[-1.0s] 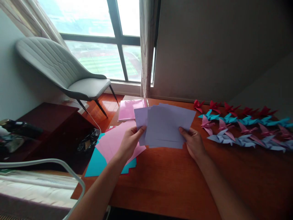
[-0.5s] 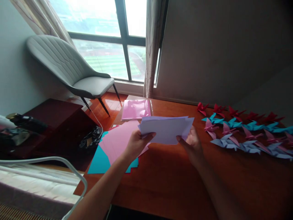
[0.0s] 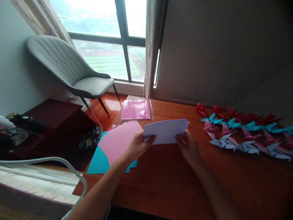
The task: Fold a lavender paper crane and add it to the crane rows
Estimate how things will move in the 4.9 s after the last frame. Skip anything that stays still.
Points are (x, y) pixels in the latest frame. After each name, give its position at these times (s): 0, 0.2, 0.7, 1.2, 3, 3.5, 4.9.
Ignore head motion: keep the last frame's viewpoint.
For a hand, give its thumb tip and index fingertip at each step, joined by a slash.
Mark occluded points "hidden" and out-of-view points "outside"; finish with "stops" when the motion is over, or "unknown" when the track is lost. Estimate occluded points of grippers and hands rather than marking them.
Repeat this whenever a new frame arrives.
stack of lavender paper: (165, 131) (163, 132) (129, 138) (125, 132) (136, 137) stops
left hand: (156, 137)/(156, 137) (154, 134)/(154, 137) (124, 134)/(120, 129) (119, 128)/(116, 124) (146, 120)/(148, 116) (147, 116)/(144, 114) (141, 109)/(141, 111)
right hand: (176, 135)/(177, 133) (174, 136)/(174, 133) (174, 135)/(171, 130) (171, 137)/(168, 133) (150, 113)/(150, 113) (147, 109)/(145, 112) (146, 110)/(145, 111)

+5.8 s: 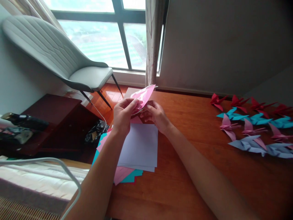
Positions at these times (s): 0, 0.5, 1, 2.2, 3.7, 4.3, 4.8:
left hand: (140, 101)/(139, 103) (139, 100)/(138, 102) (139, 100)/(139, 102) (139, 100)/(140, 103) (138, 100)/(139, 102) (140, 100)/(140, 102) (149, 109)/(151, 110)
right hand: (145, 105)/(144, 106) (145, 105)/(144, 105) (145, 108)/(143, 106) (148, 108)/(146, 108) (149, 100)/(147, 105) (150, 105)/(149, 108) (151, 109)/(152, 109)

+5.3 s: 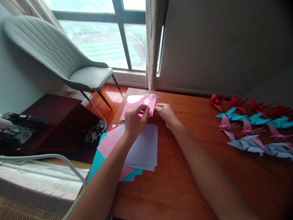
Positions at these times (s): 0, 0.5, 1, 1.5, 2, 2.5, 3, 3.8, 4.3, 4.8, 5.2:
clear plastic pack of magenta paper: (139, 103) (139, 105) (142, 105) (143, 104) (143, 105) (145, 106) (146, 106) (147, 110) stops
left hand: (149, 109)/(150, 111) (155, 113)/(155, 113) (133, 104)/(125, 96) (128, 100)/(129, 97) (129, 100)/(129, 98) (128, 100)/(127, 99) (127, 103)/(122, 95) (145, 115)/(142, 105) stops
right hand: (153, 107)/(152, 110) (150, 111)/(151, 111) (151, 107)/(150, 106) (155, 104)/(153, 103) (156, 104)/(155, 103) (156, 105)/(156, 103) (159, 104)/(159, 104) (165, 106)/(165, 107) (165, 105)/(165, 106) (168, 104)/(168, 103) (175, 108)/(176, 111)

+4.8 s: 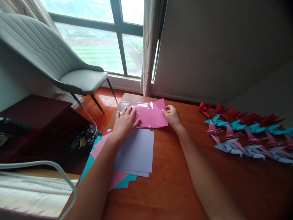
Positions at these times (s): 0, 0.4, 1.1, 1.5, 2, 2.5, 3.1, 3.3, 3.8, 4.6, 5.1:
magenta paper sheet: (157, 114) (160, 116) (182, 162) (181, 165) (178, 173) (182, 185) (190, 189) (189, 190) (190, 187) (207, 207) (199, 199)
left hand: (140, 119)/(137, 109) (140, 119)/(136, 110) (143, 116)/(140, 106) (180, 182)/(185, 165) (175, 201)/(183, 180) (180, 213)/(194, 197) (179, 210)/(187, 192) (176, 195)/(183, 184) (184, 194)/(190, 181) (202, 201)/(190, 173) (190, 197)/(188, 184)
right hand: (163, 110)/(163, 109) (169, 114)/(170, 117) (194, 161)/(202, 172) (202, 167)/(203, 152) (195, 206)/(191, 181) outside (214, 215)/(208, 213) (213, 202)/(207, 203) (201, 202)/(197, 186) (228, 194)/(222, 189) (224, 187)/(217, 179)

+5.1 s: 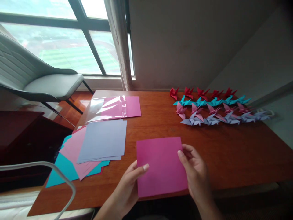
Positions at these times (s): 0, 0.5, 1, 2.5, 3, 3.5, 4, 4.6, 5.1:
magenta paper sheet: (161, 166) (152, 166) (150, 164) (156, 163) stops
left hand: (150, 165)/(153, 158) (145, 151)/(158, 149) (147, 152)/(153, 146) (155, 156)/(152, 153) (156, 158)/(151, 154) stops
right hand: (179, 152)/(178, 148) (165, 176)/(154, 162) (162, 175)/(153, 165) (169, 156)/(167, 157) stops

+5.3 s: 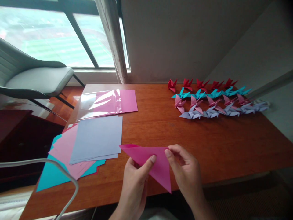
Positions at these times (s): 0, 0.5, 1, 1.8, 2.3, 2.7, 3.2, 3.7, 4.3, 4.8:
magenta paper sheet: (155, 163) (158, 163) (160, 164) (161, 165) (161, 164) (162, 164) (162, 164) (162, 163) stops
left hand: (156, 156)/(150, 153) (151, 155)/(150, 152) (145, 153)/(144, 151) (145, 152)/(144, 152) stops
right hand: (166, 151)/(164, 153) (170, 150)/(168, 153) (172, 152)/(171, 154) (175, 154)/(174, 154) (175, 153)/(173, 155) (175, 152)/(174, 155) (175, 153)/(174, 155) (175, 151)/(175, 153) stops

